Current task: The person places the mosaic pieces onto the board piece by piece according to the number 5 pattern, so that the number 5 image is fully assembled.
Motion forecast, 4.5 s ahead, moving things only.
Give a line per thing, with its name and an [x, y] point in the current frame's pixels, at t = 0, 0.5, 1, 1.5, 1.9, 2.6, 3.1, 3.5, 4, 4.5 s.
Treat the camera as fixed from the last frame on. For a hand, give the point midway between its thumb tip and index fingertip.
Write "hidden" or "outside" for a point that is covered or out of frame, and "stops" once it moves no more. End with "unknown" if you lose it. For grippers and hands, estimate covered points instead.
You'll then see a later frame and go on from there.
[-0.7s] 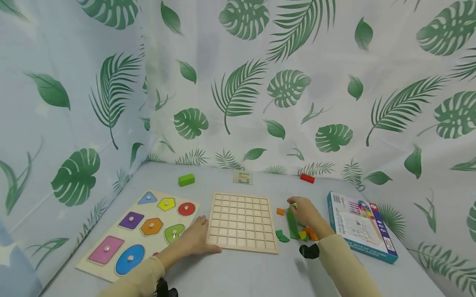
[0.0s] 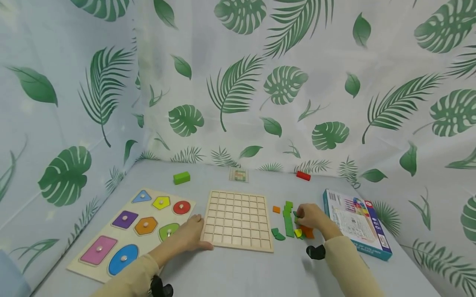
light green square tile: hidden hidden [285, 206] [268, 200] [257, 201] [252, 203] stops
right hand: [303, 219] [301, 219] [291, 206] [274, 201] [263, 201] [259, 204] [259, 202] [272, 196] [289, 198] [294, 201]

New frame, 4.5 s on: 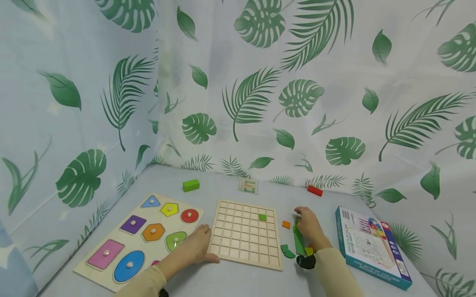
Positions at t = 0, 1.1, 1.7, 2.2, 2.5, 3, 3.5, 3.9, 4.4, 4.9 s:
light green square tile: hidden [299, 216] [282, 212] [266, 211] [260, 212] [254, 215] stops
right hand: [305, 215] [307, 215] [290, 209] [275, 208] [269, 209] [262, 211] [262, 212] [262, 212] [270, 208] [293, 211]

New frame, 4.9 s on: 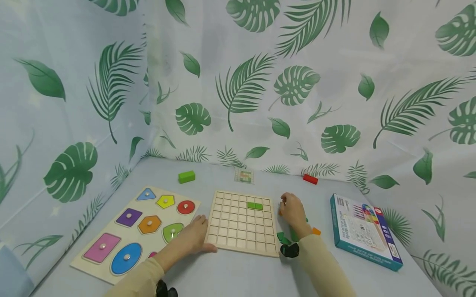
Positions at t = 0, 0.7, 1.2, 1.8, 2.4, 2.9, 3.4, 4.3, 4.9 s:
light green square tile: hidden hidden hidden [289, 205] [271, 200] [258, 199] [248, 199] [243, 202] [242, 204]
right hand: [289, 200] [299, 207] [299, 210] [298, 201] [276, 198] [263, 197] [253, 198] [249, 200] [253, 199]

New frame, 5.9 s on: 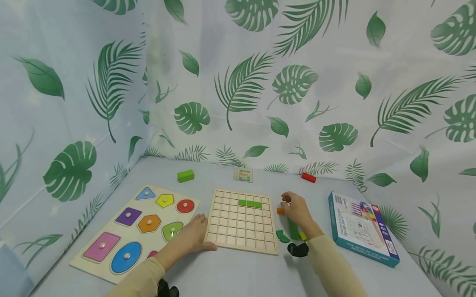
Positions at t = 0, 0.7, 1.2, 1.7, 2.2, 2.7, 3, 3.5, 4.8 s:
dark green quarter-circle tile: hidden hidden hidden hidden [300, 212] [290, 207] [280, 204] [264, 201] [237, 199]
right hand: [289, 199] [307, 214] [306, 216] [302, 215] [303, 212] [296, 204] [286, 201] [270, 199] [240, 197]

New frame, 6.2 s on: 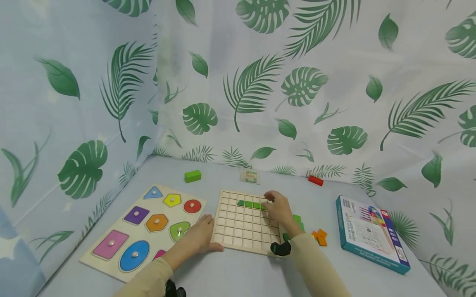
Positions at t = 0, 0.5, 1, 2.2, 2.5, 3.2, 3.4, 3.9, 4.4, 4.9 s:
orange square tile: [287, 214] [287, 214] [287, 214] [285, 208] [274, 208] [254, 208] [248, 208] [241, 208] stops
right hand: [270, 199] [286, 203] [296, 208] [294, 207] [283, 204] [261, 205] [256, 205] [249, 205] stops

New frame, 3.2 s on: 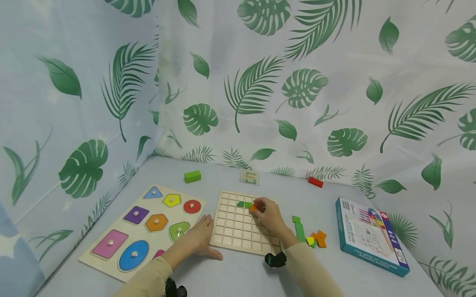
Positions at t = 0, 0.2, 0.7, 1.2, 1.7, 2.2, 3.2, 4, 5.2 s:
orange square tile: [254, 209] [248, 208] [241, 208] stops
orange mosaic tile: [321, 235] [321, 235] [321, 235] [321, 235] [321, 235] [321, 235] hidden [321, 238] [312, 232]
right hand: [261, 206] [255, 206] [249, 206] [248, 207] [251, 205] [271, 206] [310, 221] [329, 236] [321, 230]

